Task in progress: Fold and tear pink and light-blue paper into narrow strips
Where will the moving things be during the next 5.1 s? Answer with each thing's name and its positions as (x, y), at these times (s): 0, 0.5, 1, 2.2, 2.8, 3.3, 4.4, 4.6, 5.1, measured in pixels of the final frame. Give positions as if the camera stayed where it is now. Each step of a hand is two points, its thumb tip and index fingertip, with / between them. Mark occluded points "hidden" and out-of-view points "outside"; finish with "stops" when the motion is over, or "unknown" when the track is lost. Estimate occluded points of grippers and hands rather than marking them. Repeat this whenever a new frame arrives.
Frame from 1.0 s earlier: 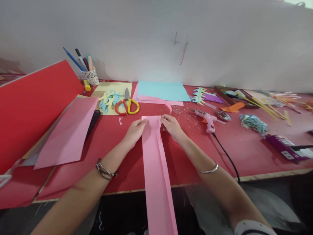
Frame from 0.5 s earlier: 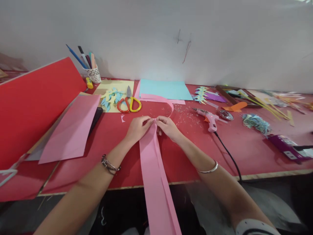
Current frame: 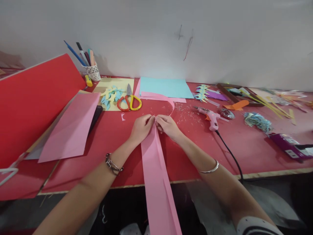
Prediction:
wide pink paper sheet: (156, 172) (157, 173) (156, 171) (160, 168) (160, 166) (158, 164) (159, 160) (159, 158) (161, 155)
left hand: (154, 117)/(151, 125) (154, 116)/(149, 124) (150, 114)/(148, 113) (151, 116)/(150, 122) (149, 115)/(145, 122) (146, 113)/(145, 118) (144, 111)/(143, 117) stops

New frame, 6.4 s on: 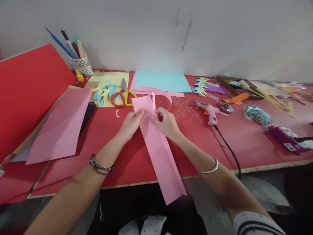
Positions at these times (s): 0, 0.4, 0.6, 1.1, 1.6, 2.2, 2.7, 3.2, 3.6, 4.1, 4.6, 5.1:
wide pink paper sheet: (158, 146) (161, 141) (160, 142) (158, 146) (157, 146) (157, 148) (155, 149) (155, 146) (154, 145) (155, 141) (153, 135) (151, 131)
right hand: (152, 116)/(160, 119) (157, 112)/(163, 118) (157, 111)/(162, 120) (155, 112)/(160, 122) (156, 113)/(161, 121) (155, 115)/(160, 121) (155, 115)/(159, 121) (152, 115)/(161, 122) (155, 113)/(161, 121) (158, 111)/(160, 120) (154, 116)/(161, 123) (157, 112)/(160, 120)

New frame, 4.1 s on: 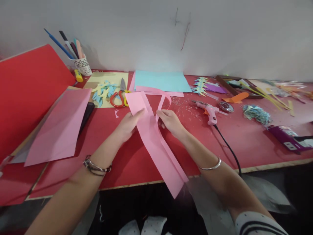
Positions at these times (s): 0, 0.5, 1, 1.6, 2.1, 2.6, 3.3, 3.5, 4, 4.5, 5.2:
wide pink paper sheet: (154, 141) (152, 136) (151, 132) (149, 124) (146, 122) (146, 120) (143, 115) (142, 114) (138, 108) (135, 106) (128, 100)
left hand: (146, 110)/(149, 112) (148, 113)/(148, 115) (145, 110)/(145, 111) (149, 115)/(148, 114) (146, 112)/(145, 113) (144, 111)/(143, 114) (141, 109)/(141, 111) (146, 113)/(145, 114) (142, 110)/(141, 111) (141, 109)/(139, 110) (137, 106)/(136, 107)

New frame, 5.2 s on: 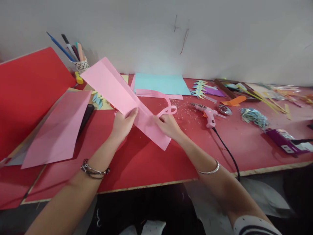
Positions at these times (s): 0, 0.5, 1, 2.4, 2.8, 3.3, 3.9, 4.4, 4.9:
wide pink paper sheet: (128, 102) (128, 97) (122, 94) (127, 94) (135, 105) (139, 108) (137, 108) (135, 108) (132, 107)
left hand: (137, 108)/(136, 109) (141, 111)/(141, 115) (139, 110)/(138, 115) (141, 110)/(140, 117) (145, 115)/(142, 125) (143, 110)/(144, 119) (141, 108)/(143, 114) (138, 107)/(140, 111) (132, 102)/(136, 104)
right hand: (152, 117)/(163, 125) (156, 113)/(163, 123) (153, 118)/(162, 124) (154, 115)/(158, 125) (152, 117)/(155, 125) (154, 114)/(155, 122) (151, 116)/(155, 127) stops

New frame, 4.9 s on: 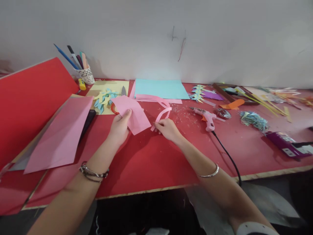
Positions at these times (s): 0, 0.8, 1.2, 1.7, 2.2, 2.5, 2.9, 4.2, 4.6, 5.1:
wide pink paper sheet: (133, 112) (122, 109) (101, 116) (70, 126) (63, 126) stops
narrow pink paper strip: (162, 112) (162, 115) (161, 113) (160, 104) (136, 137) (131, 126) (127, 126) (150, 142) (154, 139) (175, 130)
long pink paper strip: (159, 99) (159, 99) (159, 99) (159, 99) (159, 99) (159, 99) (157, 100) (165, 121) stops
left hand: (133, 108)/(136, 109) (120, 114)/(116, 102) unknown
right hand: (153, 123)/(152, 132) (152, 128)/(151, 134) (154, 126)/(149, 121) (153, 122)/(153, 128) (143, 133)/(146, 139) (161, 107)/(160, 102) (164, 105)/(160, 108) (161, 136)/(163, 143) (152, 135)/(148, 137) (184, 127)/(176, 126)

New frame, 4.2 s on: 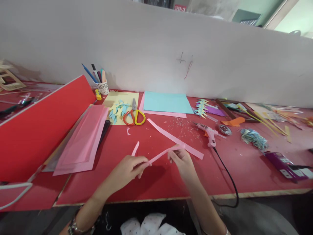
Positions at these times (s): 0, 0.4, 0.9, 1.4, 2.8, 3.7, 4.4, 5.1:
narrow pink paper strip: (159, 156) (163, 154) (181, 148) (155, 158) (158, 137) (155, 146) (157, 144) (157, 143)
left hand: (149, 163)/(149, 169) (155, 164)/(158, 170) (142, 163)/(145, 165) (147, 162)/(151, 154) (147, 143)/(145, 146) (153, 145)/(156, 147) (156, 145)/(157, 147) (156, 146)/(157, 149)
right hand: (168, 151)/(170, 157) (162, 151)/(158, 152) (189, 146)/(182, 143) (161, 163)/(152, 162) (165, 152)/(158, 156) (157, 146)/(156, 149) (157, 142)/(164, 150) (159, 143)/(163, 150)

